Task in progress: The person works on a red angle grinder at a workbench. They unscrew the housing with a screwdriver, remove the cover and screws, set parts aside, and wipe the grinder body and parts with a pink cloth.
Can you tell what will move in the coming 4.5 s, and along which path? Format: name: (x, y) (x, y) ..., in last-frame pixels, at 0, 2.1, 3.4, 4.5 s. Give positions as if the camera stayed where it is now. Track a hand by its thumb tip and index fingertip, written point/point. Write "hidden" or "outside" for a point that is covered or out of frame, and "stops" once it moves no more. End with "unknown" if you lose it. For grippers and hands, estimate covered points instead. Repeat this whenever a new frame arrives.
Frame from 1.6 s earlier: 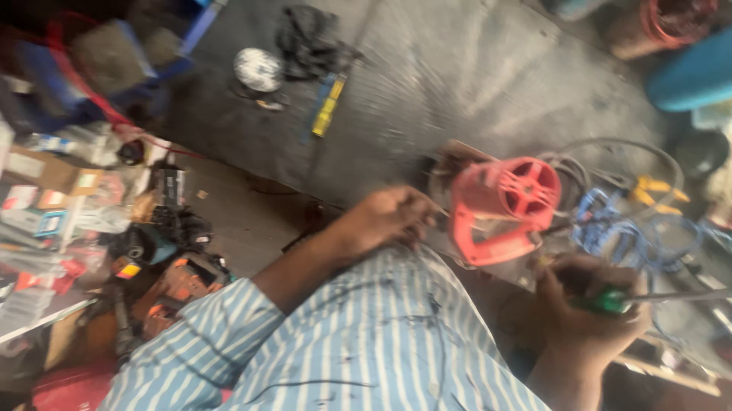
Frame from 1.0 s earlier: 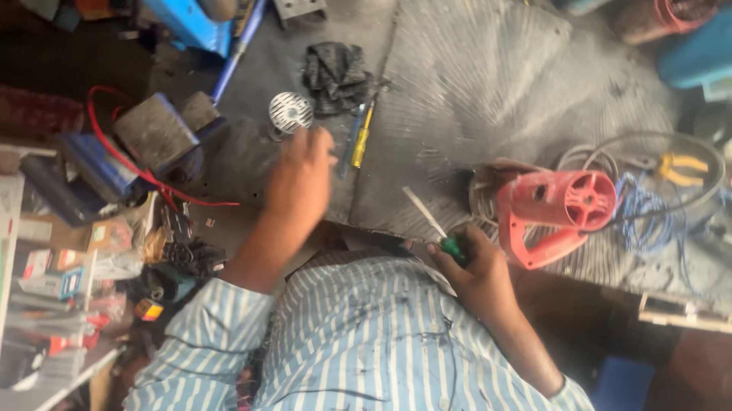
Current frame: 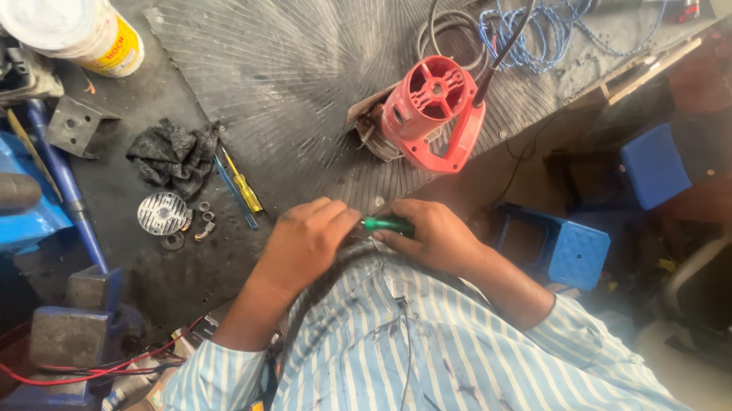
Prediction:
green-handled screwdriver: (375, 224) (256, 143) stops
red power tool with cord: (429, 114) (429, 114) (456, 119) (446, 125)
left hand: (344, 225)/(350, 216) (537, 7)/outside (508, 18)/(501, 11) (495, 36)/(484, 34)

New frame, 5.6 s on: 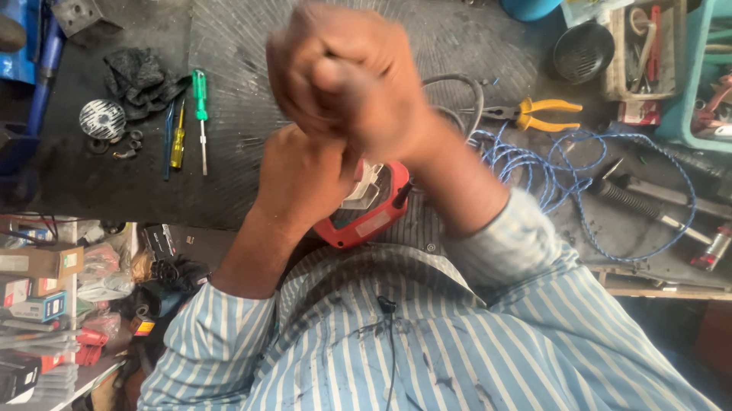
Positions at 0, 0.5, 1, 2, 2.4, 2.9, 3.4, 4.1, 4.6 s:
red power tool with cord: (364, 200) (345, 213) (306, 227) (307, 210) (338, 205) (342, 199) (337, 199) (335, 200) (328, 195)
long screwdriver with pink cloth-wrapped handle: (337, 100) (324, 116) (262, 140) (266, 108) (327, 95) (300, 84) (266, 117) (295, 119) (283, 108)
left hand: (355, 149)/(352, 143) (356, 138)/(336, 151) (319, 162)/(320, 138) (330, 153)/(338, 149) (331, 154)/(337, 141) (327, 147)/(338, 141) (319, 136)/(331, 121) (324, 148)/(327, 132) (318, 149)/(324, 127)
right hand: (319, 54)/(313, 91) (336, 77)/(327, 125) (295, 64)/(252, 73) (340, 181)/(308, 60) (264, 155)/(273, 63) (324, 143)/(343, 124) (314, 154)/(335, 131) (321, 152)/(334, 137) (320, 141)/(325, 127)

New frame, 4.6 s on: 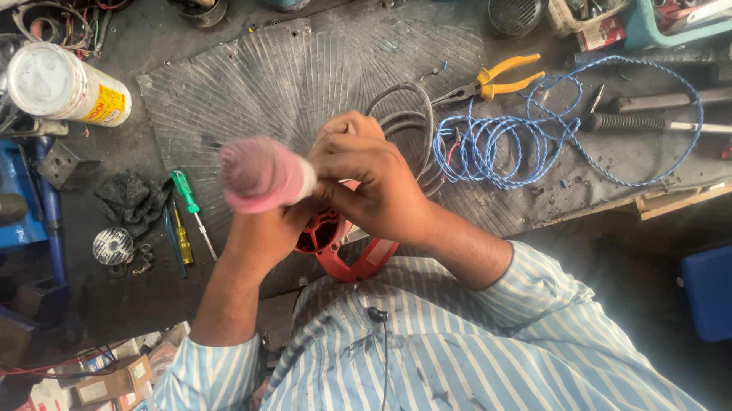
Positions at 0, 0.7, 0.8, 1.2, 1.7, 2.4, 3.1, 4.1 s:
long screwdriver with pink cloth-wrapped handle: (267, 176) (260, 178) (262, 180) (283, 180) (262, 157) (266, 157) (281, 160) (187, 293)
left hand: (314, 196)/(311, 175) (314, 191)/(309, 177) (314, 195)/(313, 180) (315, 194)/(313, 176) (313, 193)/(317, 169) (321, 195)/(331, 171) (338, 187)/(324, 172) (291, 215)/(280, 211)
right hand: (309, 194)/(309, 180) (307, 199)/(315, 180) (310, 199)/(315, 180) (306, 200)/(316, 182) (309, 191)/(318, 175) (326, 176)/(302, 161) (344, 193)/(341, 176) (344, 196)/(334, 186)

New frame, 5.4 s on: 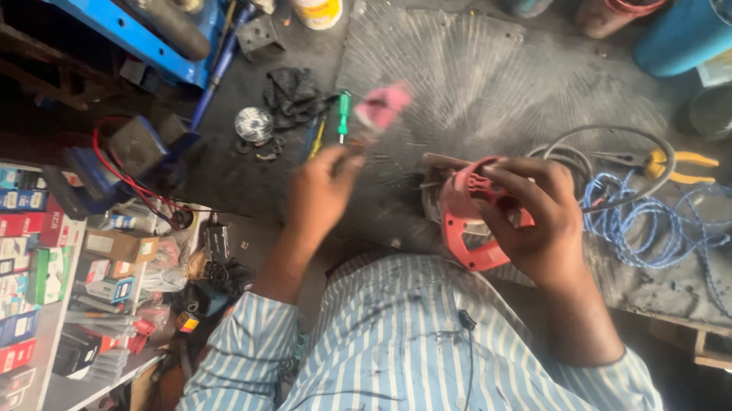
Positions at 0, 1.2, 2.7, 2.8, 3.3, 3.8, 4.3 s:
red power tool with cord: (478, 211) (479, 227) (481, 256) (471, 257) (469, 254) (466, 260) (460, 258)
long screwdriver with pink cloth-wrapped handle: (380, 112) (416, 180) (565, 269) (548, 248) (548, 254) (541, 267) (525, 260)
left hand: (359, 164)/(354, 156) (449, 221)/(457, 222) (483, 248)/(506, 248) (483, 247)/(498, 244) (480, 250)/(501, 235) (471, 253)/(484, 236) (474, 256)/(477, 239)
right hand: (481, 201)/(490, 173) (527, 252)/(535, 254) (614, 307)/(605, 220) (590, 232)/(571, 192) (599, 247)/(546, 259) (587, 235)/(529, 265) (576, 259)/(532, 246)

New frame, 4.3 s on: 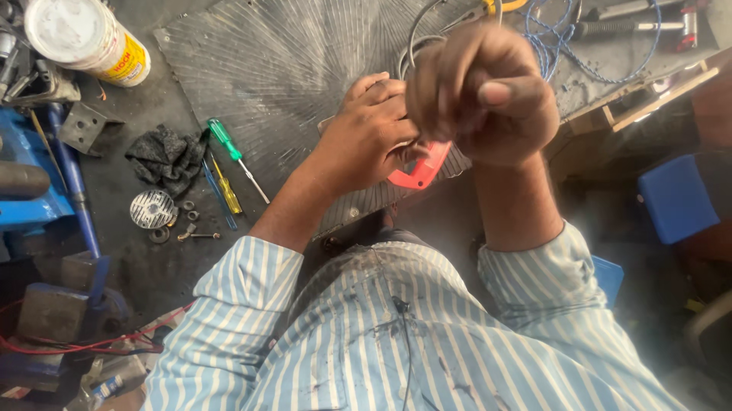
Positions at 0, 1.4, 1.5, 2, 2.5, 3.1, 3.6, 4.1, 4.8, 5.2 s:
red power tool with cord: (416, 160) (420, 120) (416, 119) (431, 112) (426, 108) stops
long screwdriver with pink cloth-wrapped handle: (460, 105) (458, 101) (461, 95) (454, 102) (456, 86) (436, 100) (441, 106) (435, 106) (434, 93) (444, 91)
left hand: (425, 150)/(418, 136) (426, 136)/(427, 127) (435, 129)/(429, 122) (433, 134)/(438, 116) (435, 122)/(423, 122) (421, 140)/(430, 115) (435, 127)/(419, 118) (426, 134)/(429, 118) (423, 133)/(425, 115) (433, 127)/(420, 122)
right hand: (491, 73)/(457, 92) (543, 76)/(443, 76) (493, 127)/(442, 84) (440, 129)/(437, 112) (433, 131)/(435, 101) (435, 118)/(427, 117) (427, 136)/(431, 109) (434, 128)/(430, 124) (433, 123)/(428, 116) (431, 132)/(431, 110)

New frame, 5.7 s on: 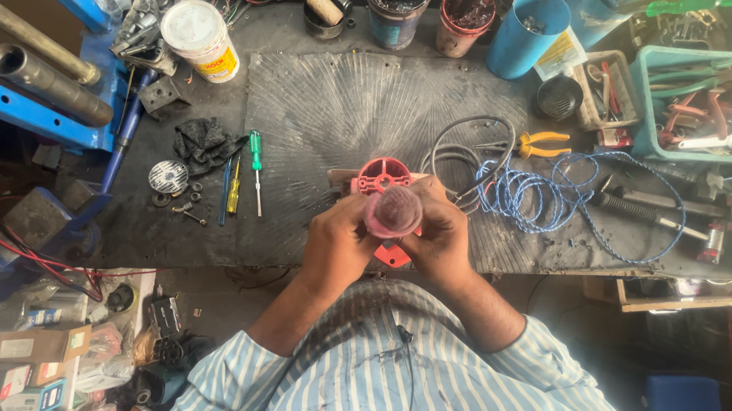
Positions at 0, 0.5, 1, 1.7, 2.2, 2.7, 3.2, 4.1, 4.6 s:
long screwdriver with pink cloth-wrapped handle: (393, 213) (402, 203) (407, 194) (409, 194) (402, 207) (418, 197) (430, 201) (416, 213) (421, 206)
left hand: (391, 225)/(383, 206) (384, 222)/(387, 210) (388, 222)/(390, 209) (391, 221)/(388, 208) (384, 229)/(391, 216) (384, 226)/(392, 207) (396, 223)/(392, 205) (385, 233)/(393, 218) (385, 222)/(393, 208)
right hand: (379, 228)/(388, 211) (385, 222)/(384, 213) (389, 216)/(386, 211) (390, 218)/(393, 202) (391, 222)/(391, 212) (393, 218)/(391, 206) (396, 223)/(398, 211) (384, 224)/(382, 212) (383, 220)/(384, 203)

